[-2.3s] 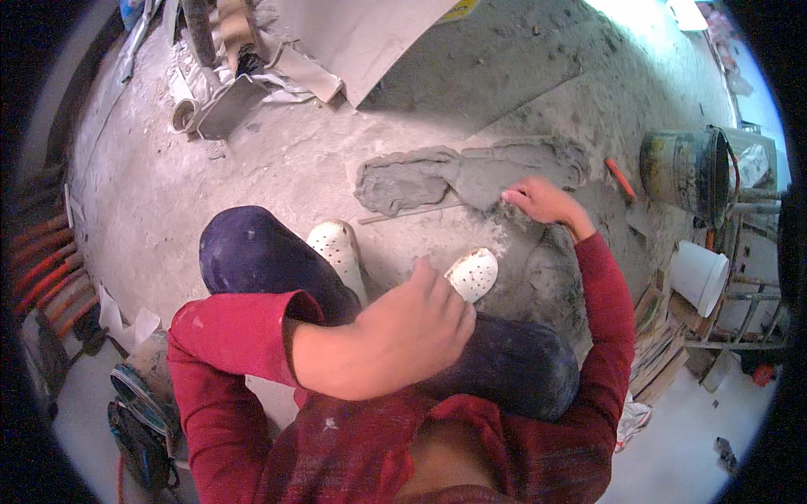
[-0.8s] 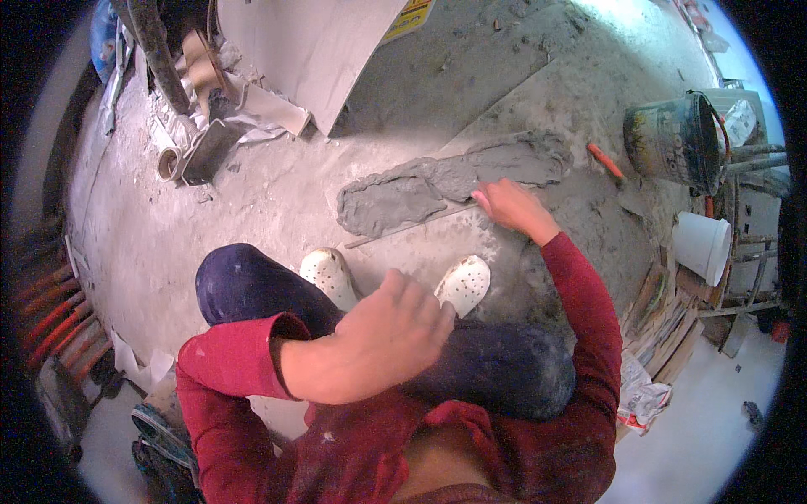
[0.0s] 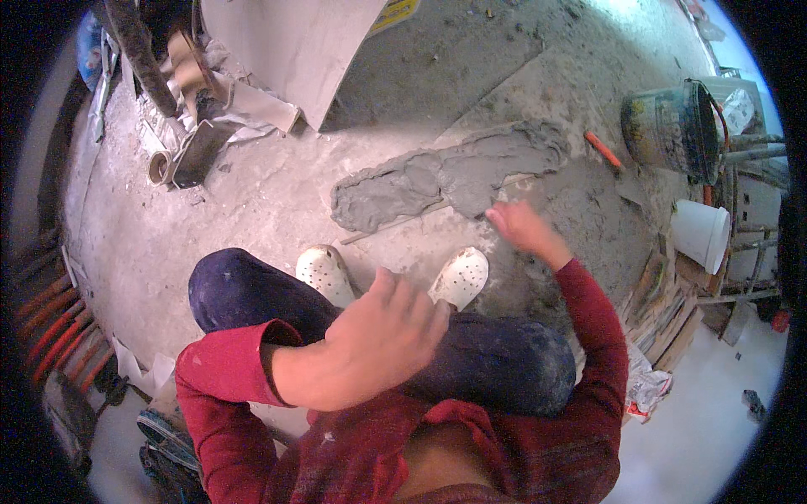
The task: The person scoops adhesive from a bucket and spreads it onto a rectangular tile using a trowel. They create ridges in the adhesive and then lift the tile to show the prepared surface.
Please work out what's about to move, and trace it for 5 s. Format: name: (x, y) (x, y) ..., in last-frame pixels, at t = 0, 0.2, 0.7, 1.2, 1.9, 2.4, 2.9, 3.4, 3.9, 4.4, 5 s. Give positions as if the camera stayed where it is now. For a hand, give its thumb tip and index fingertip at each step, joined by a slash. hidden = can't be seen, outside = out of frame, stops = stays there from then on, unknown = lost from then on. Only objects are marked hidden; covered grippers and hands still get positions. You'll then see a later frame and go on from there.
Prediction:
pointed trowel with black and yellow handle: (475, 200) (475, 218) (527, 241) (585, 329) (584, 279) (591, 284) (604, 286) (527, 199) (482, 184) stops
left hand: (417, 348)/(436, 300) (419, 341)/(433, 303) (400, 340)/(421, 284) (396, 295)/(413, 247) (412, 270)/(418, 227) (412, 254)/(404, 220) (422, 286)/(436, 240) (428, 324)/(441, 277) (430, 340)/(445, 288) (435, 329)/(436, 297) (431, 327)/(432, 293)
right hand: (487, 215)/(496, 216) (484, 232)/(494, 238) (520, 267)/(522, 274) (570, 353)/(574, 356) (588, 289)/(583, 299) (584, 300)/(573, 305) (604, 305)/(591, 308) (539, 240)/(544, 227) (494, 220)/(497, 205) (501, 216)/(506, 205) (502, 201)/(514, 202)

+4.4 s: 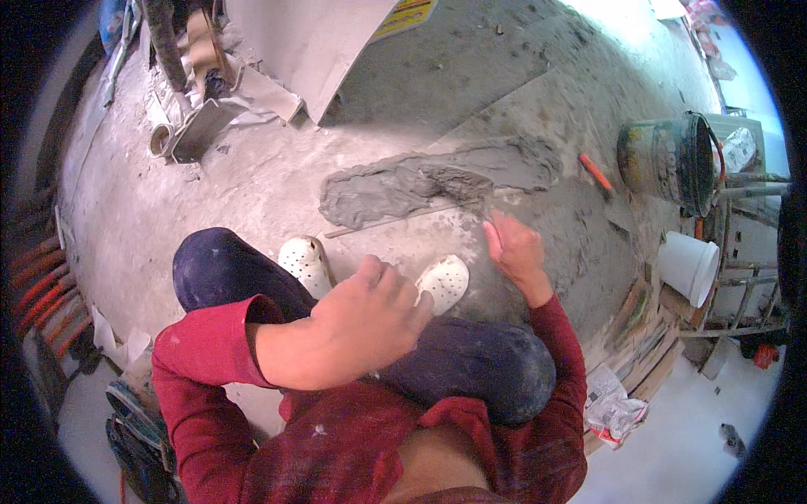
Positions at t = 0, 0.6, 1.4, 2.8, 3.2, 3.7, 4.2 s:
pointed trowel with black and yellow handle: (473, 193) (474, 197) (473, 199) (497, 211) (431, 237) (376, 238) (363, 220)
left hand: (405, 329)/(410, 298) (402, 327)/(407, 294) (399, 342)/(419, 295) (405, 342)/(423, 306) (417, 361)/(432, 326) (394, 381)/(414, 345) (386, 379)/(408, 339)
right hand: (487, 229)/(493, 219) (490, 215)/(502, 218) (490, 207)/(498, 210) (511, 222)/(520, 231) (452, 247)/(447, 263) (385, 249)/(379, 265) (368, 237)/(365, 253)

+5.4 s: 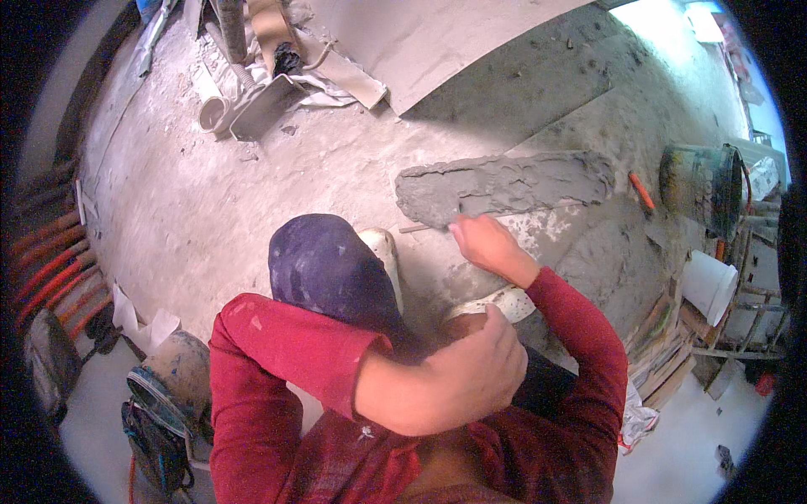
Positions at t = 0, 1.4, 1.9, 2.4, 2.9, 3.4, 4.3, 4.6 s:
pointed trowel with black and yellow handle: (441, 209) (442, 237) (460, 230) (458, 236) (449, 236) (456, 239) (544, 214) (581, 206)
left hand: (497, 379)/(515, 345) (499, 379)/(516, 346) (500, 383)/(516, 349) (504, 377)/(522, 344) (501, 380)/(521, 346) (499, 380)/(518, 348) (505, 353)/(527, 326) (511, 338)/(530, 308)
right hand: (453, 229)/(464, 232) (454, 253)/(467, 257) (484, 256)/(486, 245) (474, 256)/(483, 256) (464, 260)/(471, 256) (468, 267)/(477, 259) (548, 241)/(554, 231) (582, 234)/(586, 227)

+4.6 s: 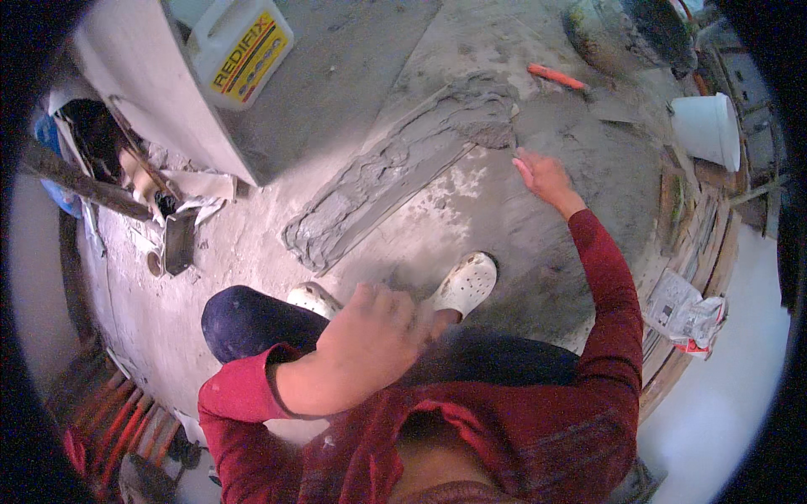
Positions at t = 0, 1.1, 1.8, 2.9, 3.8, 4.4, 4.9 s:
pointed trowel with black and yellow handle: (497, 136) (508, 150) (583, 75) (498, 121) (516, 90) (505, 89) (515, 96)
left hand: (413, 349)/(424, 308) (394, 370)/(408, 327) (385, 376)/(397, 336) (364, 332)/(364, 289) (359, 327)/(357, 288) (362, 333)/(362, 291) (362, 333)/(363, 292)
right hand: (515, 165)/(517, 154) (496, 167)/(502, 181) (563, 153)/(574, 153) (521, 146)/(529, 139) (534, 106)/(545, 110) (526, 105)/(538, 108) (536, 112)/(545, 117)

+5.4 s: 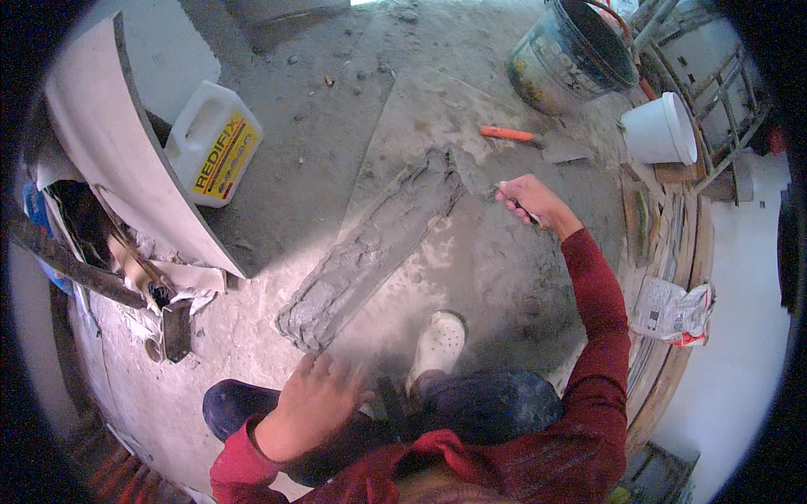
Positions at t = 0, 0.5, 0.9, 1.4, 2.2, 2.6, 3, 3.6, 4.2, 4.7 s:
pointed trowel with black and yellow handle: (478, 180) (474, 166) (474, 166) (474, 167) (481, 193) (487, 208) (478, 198) (446, 214) (481, 201) (546, 312)
left hand: (365, 400)/(360, 365) (367, 396)/(365, 363) (369, 399)/(367, 365) (369, 398)/(367, 368) (368, 400)/(365, 366) (365, 404)/(361, 370) (363, 402)/(360, 368) (361, 411)/(360, 375) (355, 430)/(354, 392) (336, 427)/(339, 388)
right hand: (500, 183)/(503, 202) (488, 171)/(501, 173) (489, 172)/(502, 174) (496, 179)/(502, 182) (495, 203)/(506, 208) (503, 218)/(512, 232) (492, 208)/(502, 210) (463, 213)/(472, 231) (494, 210)/(498, 226) (539, 341)/(548, 335)

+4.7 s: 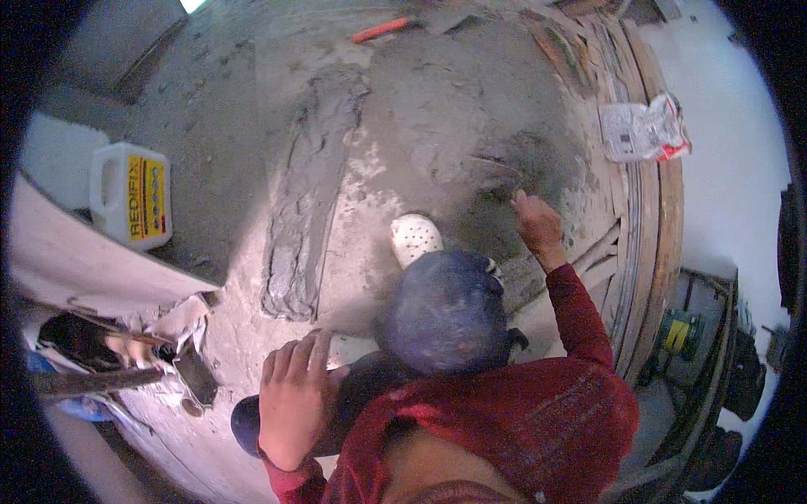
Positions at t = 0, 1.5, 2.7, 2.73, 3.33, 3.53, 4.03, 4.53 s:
pointed trowel with black and yellow handle: (504, 174) (355, 109) (368, 101) (368, 98) (357, 134) (360, 136) (382, 120) (407, 141)
left hand: (342, 373)/(323, 332) (345, 329)/(322, 299) (357, 333)/(333, 303) (356, 332)/(331, 302) (357, 336)/(335, 313) (358, 338)/(334, 317) (355, 348)/(333, 313) (349, 343)/(329, 307)
right hand: (513, 204)/(518, 195) (395, 116)/(388, 107) (390, 103)/(400, 99) (388, 102)/(398, 97) (374, 138)/(387, 148) (377, 135)/(390, 133) (399, 134)/(413, 133) (423, 158)/(432, 164)

